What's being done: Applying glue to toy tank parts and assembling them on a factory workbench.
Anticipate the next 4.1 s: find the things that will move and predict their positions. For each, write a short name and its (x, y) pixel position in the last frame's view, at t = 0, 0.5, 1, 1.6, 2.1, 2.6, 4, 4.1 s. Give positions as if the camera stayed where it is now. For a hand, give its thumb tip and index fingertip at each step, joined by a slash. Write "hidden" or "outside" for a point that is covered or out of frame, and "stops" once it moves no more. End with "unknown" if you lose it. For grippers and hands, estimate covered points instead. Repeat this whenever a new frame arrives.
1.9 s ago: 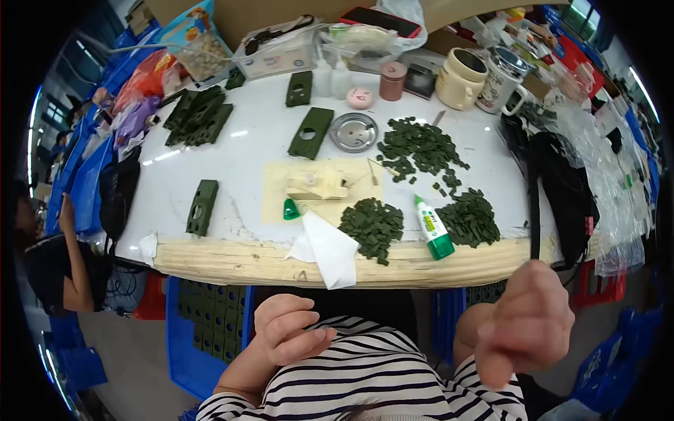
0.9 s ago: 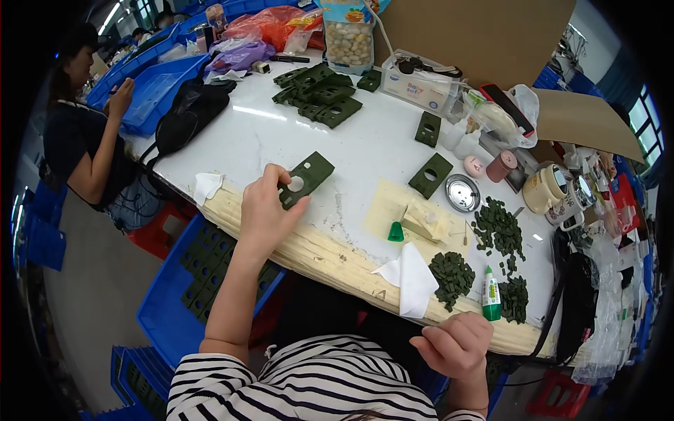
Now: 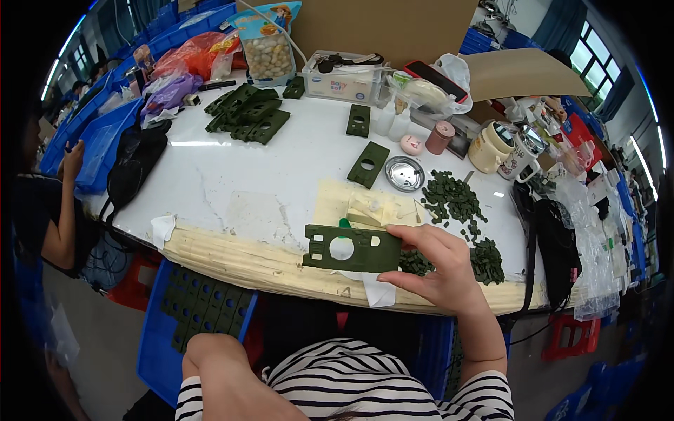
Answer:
dark green toy tank hull: (352, 249) (362, 233) (346, 253) (363, 174) (355, 197) (359, 199) (359, 189) (367, 194)
white and green glue bottle: (460, 265) (460, 265) (460, 265) (460, 265) (460, 265) (460, 265) (549, 177) (492, 162)
left hand: outside (317, 304)/(318, 280) (345, 280)/(345, 225) (364, 203)/(369, 145) (351, 227)/(359, 173) (356, 224)/(366, 175) (351, 195)/(376, 158) (358, 196)/(384, 163)
right hand: (385, 278)/(394, 231) (390, 265)/(403, 220) (376, 285)/(388, 238) (436, 193)/(442, 174) (423, 204)/(428, 194) (468, 224)/(463, 210) (580, 180)/(544, 171) (520, 171)/(485, 161)

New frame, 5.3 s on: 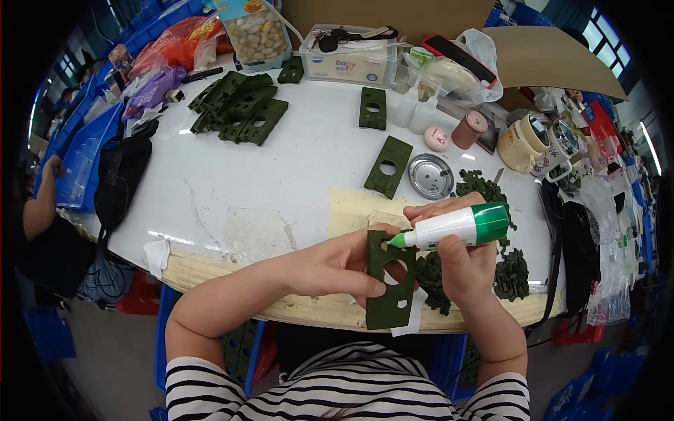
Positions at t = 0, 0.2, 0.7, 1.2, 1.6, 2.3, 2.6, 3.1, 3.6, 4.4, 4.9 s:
white and green glue bottle: (453, 227) (447, 228) (441, 231) (441, 231) (441, 232) (441, 236) (440, 238) (441, 238) (480, 214) (475, 216) (474, 217)
right hand: (436, 242)/(441, 211) (429, 243)/(437, 214) (424, 245)/(435, 214) (422, 245)/(431, 216) (421, 245)/(432, 218) (424, 253)/(429, 223) (421, 256)/(424, 224) (418, 257)/(423, 225) (470, 225)/(454, 207) (458, 228)/(450, 211) (457, 228)/(449, 212)

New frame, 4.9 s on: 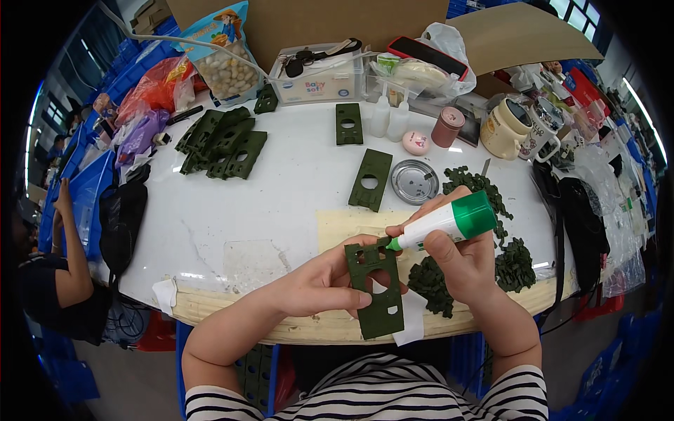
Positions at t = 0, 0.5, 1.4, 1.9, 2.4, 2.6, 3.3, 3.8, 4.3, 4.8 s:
dark green toy tank hull: (376, 288) (376, 289) (376, 289) (368, 261) (358, 229) (354, 234) (361, 262) stops
white and green glue bottle: (443, 223) (445, 221) (442, 227) (441, 228) (457, 217) (460, 212) (448, 223) (448, 225) (447, 223) (463, 210)
right hand: (433, 235)/(428, 218) (441, 231)/(430, 216) (421, 245)/(423, 223) (433, 244)/(427, 221) (463, 226)/(445, 210) (471, 212)/(450, 201) (445, 227)/(436, 213) stops

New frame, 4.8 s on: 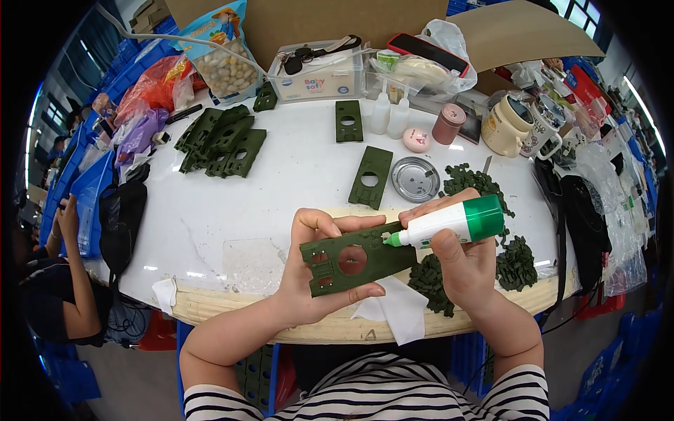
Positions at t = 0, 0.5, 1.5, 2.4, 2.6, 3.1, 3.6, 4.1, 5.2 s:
dark green toy tank hull: (359, 258) (333, 232) (285, 231) stops
white and green glue bottle: (465, 208) (479, 196) (484, 193) (486, 192) (492, 195) (491, 191) (507, 190) (496, 185) (490, 188)
left hand: (379, 292)/(339, 233) (354, 263)/(303, 210) (304, 274)/(272, 226) outside unknown

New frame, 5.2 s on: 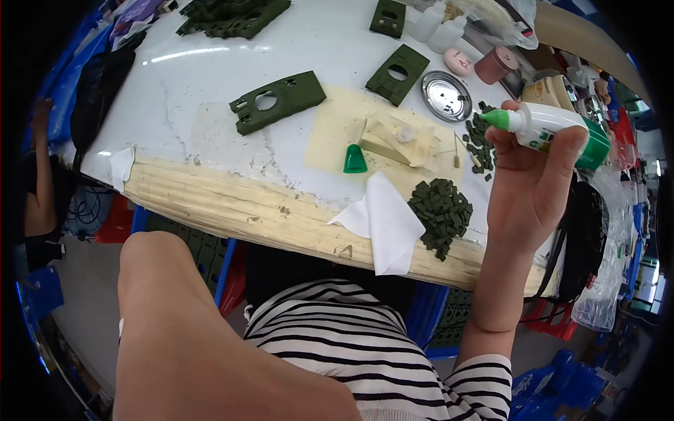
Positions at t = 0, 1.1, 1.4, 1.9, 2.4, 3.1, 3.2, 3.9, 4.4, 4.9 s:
right hand: (584, 139)/(544, 92) (591, 151)/(553, 104) (589, 153)/(548, 102) (586, 146)/(546, 96) (587, 149)/(548, 99) (577, 147)/(539, 106) (578, 147)/(535, 98) (579, 143)/(537, 101) (588, 152)/(537, 93) (582, 149)/(543, 98)

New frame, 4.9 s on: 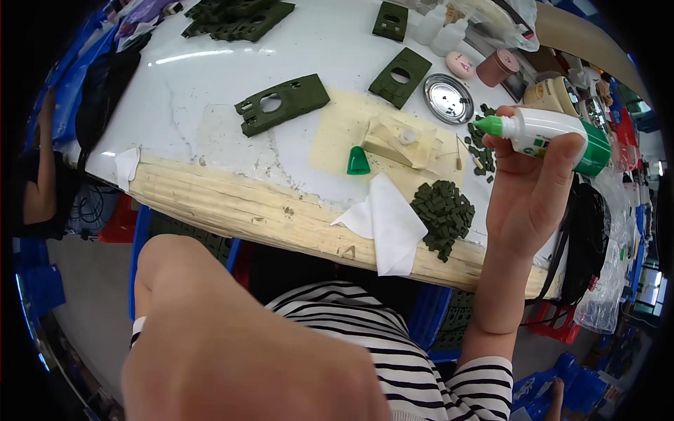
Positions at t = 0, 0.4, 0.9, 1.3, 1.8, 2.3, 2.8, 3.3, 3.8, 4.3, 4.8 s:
white and green glue bottle: (546, 137) (550, 136) (556, 141) (544, 136) (550, 137) (550, 141) (543, 140) (544, 144) (544, 151) stops
right hand: (581, 149)/(542, 100) (584, 150)/(542, 101) (587, 157)/(549, 108) (583, 149)/(543, 98) (586, 149)/(550, 100) (586, 156)/(543, 101) (575, 153)/(536, 107) (570, 150)/(534, 115) (550, 154)/(531, 125) (560, 164)/(530, 132) (552, 165)/(523, 134)

